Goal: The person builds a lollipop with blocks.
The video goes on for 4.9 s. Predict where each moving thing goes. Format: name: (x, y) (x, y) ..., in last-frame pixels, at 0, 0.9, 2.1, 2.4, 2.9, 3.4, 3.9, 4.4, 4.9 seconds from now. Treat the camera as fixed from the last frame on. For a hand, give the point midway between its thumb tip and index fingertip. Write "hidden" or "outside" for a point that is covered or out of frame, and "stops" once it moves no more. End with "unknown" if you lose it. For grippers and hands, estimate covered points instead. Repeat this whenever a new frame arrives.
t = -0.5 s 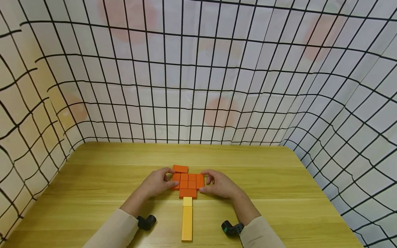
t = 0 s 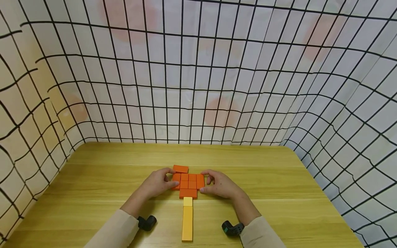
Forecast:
orange rectangular block: (181, 169) (180, 168) (183, 168) (184, 168) (188, 169) stops
left hand: (181, 178) (176, 165) (180, 166) (181, 166) (185, 166) stops

